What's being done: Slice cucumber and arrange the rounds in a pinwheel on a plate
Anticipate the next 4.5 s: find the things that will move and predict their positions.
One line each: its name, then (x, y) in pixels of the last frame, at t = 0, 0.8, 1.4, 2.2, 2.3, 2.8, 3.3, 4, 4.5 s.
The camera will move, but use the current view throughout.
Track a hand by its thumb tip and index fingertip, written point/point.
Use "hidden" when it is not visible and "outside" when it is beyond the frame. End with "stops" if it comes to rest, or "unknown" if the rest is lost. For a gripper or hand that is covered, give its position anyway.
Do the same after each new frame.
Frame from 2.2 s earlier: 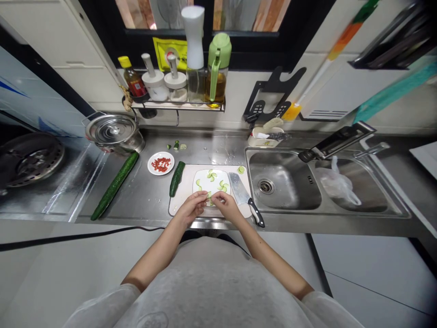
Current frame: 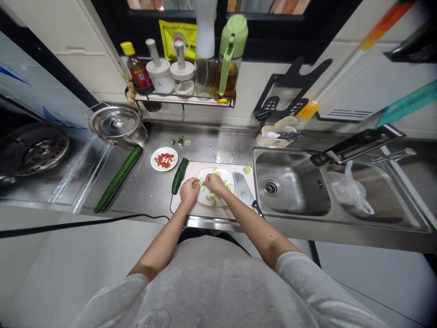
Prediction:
left hand: (197, 185)/(199, 181) (200, 183)/(198, 183) (201, 184)/(198, 183) (189, 183)/(189, 181) (190, 187)/(190, 184) (174, 174)/(173, 172) (160, 160)/(161, 158) (164, 158)/(163, 159) (173, 157)/(172, 160)
right hand: (205, 182)/(206, 183) (208, 183)/(209, 183) (205, 186)/(209, 185) (252, 181)/(252, 184) (252, 189)/(252, 192) (242, 200)/(241, 201) (243, 200)/(243, 202) (243, 199)/(244, 202) (237, 192)/(238, 194)

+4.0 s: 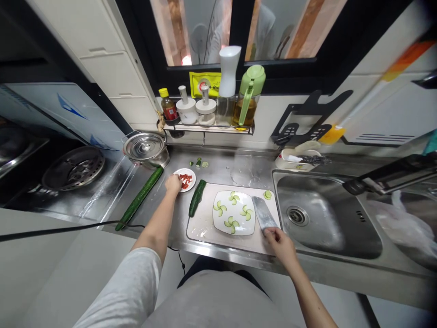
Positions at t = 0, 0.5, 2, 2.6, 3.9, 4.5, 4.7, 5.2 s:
small red chili piece: (181, 182) (187, 185) (235, 220) (238, 197) (234, 198) stops
left hand: (182, 179)/(181, 181) (191, 180)/(190, 182) (232, 219)/(233, 223) (224, 193)/(223, 190) (231, 197)/(228, 196) (229, 196)/(228, 195) (225, 194)/(224, 193) (181, 186)/(179, 185)
right hand: (266, 230)/(266, 233) (258, 221)/(259, 224) (238, 223)/(237, 224) (240, 198)/(239, 199) (236, 197)/(236, 199) (239, 196)/(238, 197) (242, 199)/(241, 200) (266, 213)/(264, 215)

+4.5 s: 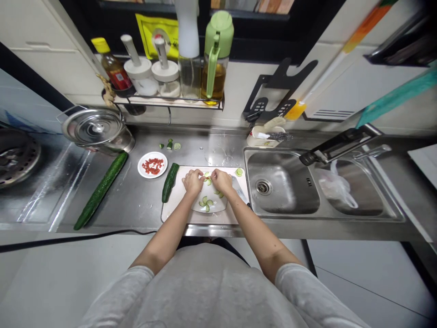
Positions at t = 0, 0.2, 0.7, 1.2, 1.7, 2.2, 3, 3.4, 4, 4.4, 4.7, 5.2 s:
small red chili piece: hidden hidden (219, 191) (219, 191) (146, 168) (146, 166) (195, 191) (205, 198) (202, 199) (210, 195) (220, 190) (219, 189)
left hand: (204, 176)/(202, 175) (199, 174)/(198, 173) (151, 171)/(148, 170) (145, 169)/(148, 167) (153, 169)/(151, 168) (152, 164)/(149, 164) (196, 193)/(194, 189) (205, 202)/(204, 198) (202, 200)/(201, 196) (211, 198)/(208, 194) (218, 192)/(218, 189) (214, 188)/(217, 186)
right hand: (213, 175)/(213, 176) (216, 177)/(215, 179) (236, 189)/(236, 191) (235, 194)/(235, 194) (233, 195)/(233, 196) (231, 196)/(231, 197) (214, 203)/(214, 205) (211, 199)/(210, 199) (209, 199)/(210, 198) (229, 199)/(230, 198) (222, 193)/(223, 193) (223, 192)/(221, 193)

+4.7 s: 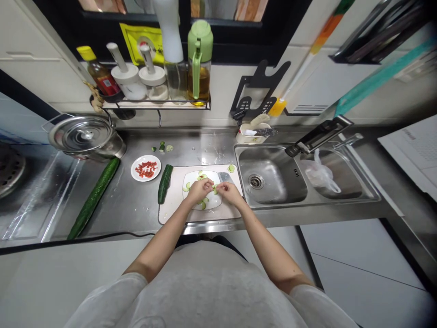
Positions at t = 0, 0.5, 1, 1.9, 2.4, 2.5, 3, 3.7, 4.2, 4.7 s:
left hand: (212, 188)/(213, 185) (209, 185)/(211, 183) (212, 186)/(213, 184) (212, 183)/(213, 181) (201, 191)/(203, 193) (198, 193)/(200, 195) (164, 176)/(167, 176) (148, 165)/(149, 165) stops
right hand: (217, 189)/(217, 189) (217, 188)/(216, 189) (217, 188)/(216, 188) (218, 185)/(216, 182) (204, 195)/(197, 188) (201, 196)/(194, 188) (189, 193)/(190, 178) (209, 194)/(209, 187) stops

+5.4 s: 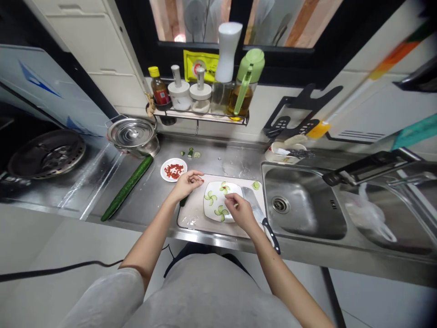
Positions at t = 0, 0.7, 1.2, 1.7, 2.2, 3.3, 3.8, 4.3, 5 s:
small red chili piece: (203, 176) (221, 196) (221, 211) stops
left hand: (203, 182)/(203, 175) (222, 200)/(223, 193) (214, 210)/(216, 206) (218, 211)/(218, 209) (219, 211)/(219, 209) (215, 209)/(216, 207) (214, 211)/(216, 209) (218, 210)/(218, 209) (220, 210)/(219, 209)
right hand: (227, 201)/(225, 198) (224, 199)/(223, 201) (225, 212)/(224, 215) stops

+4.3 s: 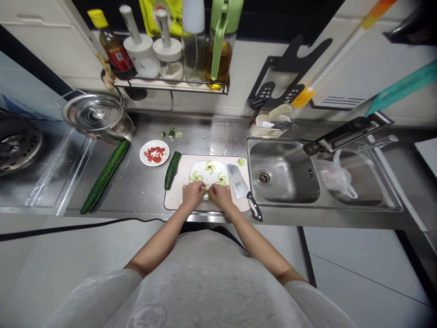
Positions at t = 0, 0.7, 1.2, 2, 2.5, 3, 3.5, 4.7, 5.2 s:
small red chili piece: hidden hidden hidden hidden hidden (154, 151) (158, 149) (201, 195) (199, 178)
left hand: (205, 188)/(205, 187) (206, 189)/(206, 187) (202, 185)/(202, 185) (154, 162)/(153, 161) (145, 152)/(147, 151) (152, 148)/(155, 148) (157, 146)/(157, 147) (199, 195)/(200, 195) (188, 175)/(188, 174)
right hand: (210, 190)/(211, 192) (211, 189)/(211, 192) (220, 184)/(218, 185) (252, 185)/(251, 184) (249, 184)/(249, 183) (250, 185)/(250, 184) (245, 183)/(245, 184) (203, 195)/(203, 198) (200, 176)/(200, 179)

